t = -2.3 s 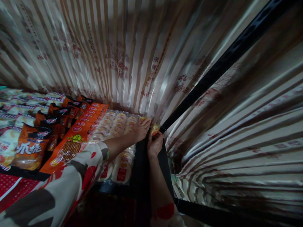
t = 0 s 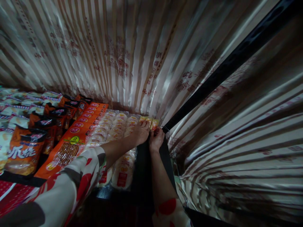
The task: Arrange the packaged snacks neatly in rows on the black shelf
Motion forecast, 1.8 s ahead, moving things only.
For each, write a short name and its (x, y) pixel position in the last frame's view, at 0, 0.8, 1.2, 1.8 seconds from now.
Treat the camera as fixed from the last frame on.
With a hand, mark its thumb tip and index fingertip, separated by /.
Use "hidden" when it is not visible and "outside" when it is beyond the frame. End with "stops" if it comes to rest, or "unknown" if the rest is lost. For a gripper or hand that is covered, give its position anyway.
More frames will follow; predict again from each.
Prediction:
left hand: (148, 131)/(149, 126) (151, 135)/(152, 131) (154, 146)/(155, 142) (148, 195)/(153, 186)
right hand: (153, 131)/(156, 128) (155, 132)/(156, 130) (155, 144)/(155, 141) (149, 189)/(150, 180)

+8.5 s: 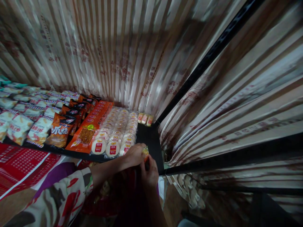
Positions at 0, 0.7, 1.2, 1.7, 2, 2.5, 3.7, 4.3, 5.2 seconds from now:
small yellow snack packet: (145, 154) (151, 145) (153, 139) (155, 132) (156, 129) (156, 124) (154, 119) stops
left hand: (144, 154)/(147, 150) (147, 144)/(149, 138) (150, 141)/(151, 136) (149, 130)/(151, 127) (149, 126)/(154, 124) (148, 124)/(154, 124) (147, 125)/(153, 123) (148, 127)/(151, 125) (148, 129)/(150, 127)
right hand: (143, 161)/(147, 154) (147, 151)/(153, 147) (150, 143)/(155, 141) (153, 136)/(158, 134) (153, 133)/(157, 132) (154, 127)/(157, 127) (153, 124)/(155, 122) stops

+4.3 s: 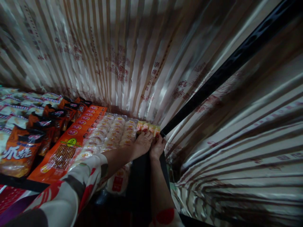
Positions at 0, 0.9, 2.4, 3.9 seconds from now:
left hand: (149, 141)/(153, 138) (149, 143)/(152, 140) (147, 141)/(149, 133) outside/(140, 220)
right hand: (155, 138)/(158, 134) (155, 139)/(157, 135) (154, 139)/(155, 133) (129, 215)/(126, 201)

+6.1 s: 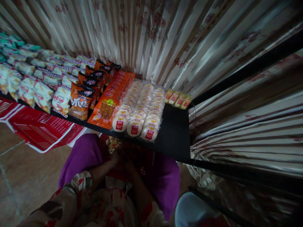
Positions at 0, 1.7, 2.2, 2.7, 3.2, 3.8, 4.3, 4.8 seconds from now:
small yellow snack packet: hidden (125, 156) (129, 160) (133, 163) (140, 164) (147, 158) (158, 153) (164, 150)
right hand: (123, 158)/(119, 155) (127, 163)/(128, 155) (133, 161)/(135, 155) (139, 159)/(139, 155) (145, 159)/(144, 155) (155, 159)/(154, 152) (160, 161)/(161, 157) (164, 159)/(166, 154)

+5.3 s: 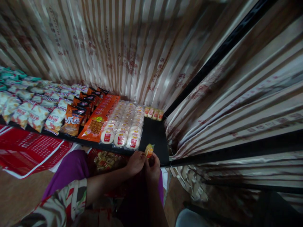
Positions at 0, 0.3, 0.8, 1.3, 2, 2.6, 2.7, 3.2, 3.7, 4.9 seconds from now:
small yellow snack packet: (149, 151) (151, 149) (151, 139) (151, 128) (150, 118) (149, 115) stops
left hand: (143, 156)/(146, 159) (146, 154)/(148, 157) (146, 148)/(150, 148) (149, 140)/(152, 137) (148, 126)/(147, 121) (145, 127)/(146, 119) (145, 127)/(146, 120) (144, 127)/(146, 121) (146, 120)/(147, 115) (145, 111)/(146, 107)
right hand: (146, 157)/(151, 152) (148, 154)/(152, 150) (148, 143)/(153, 141) unknown

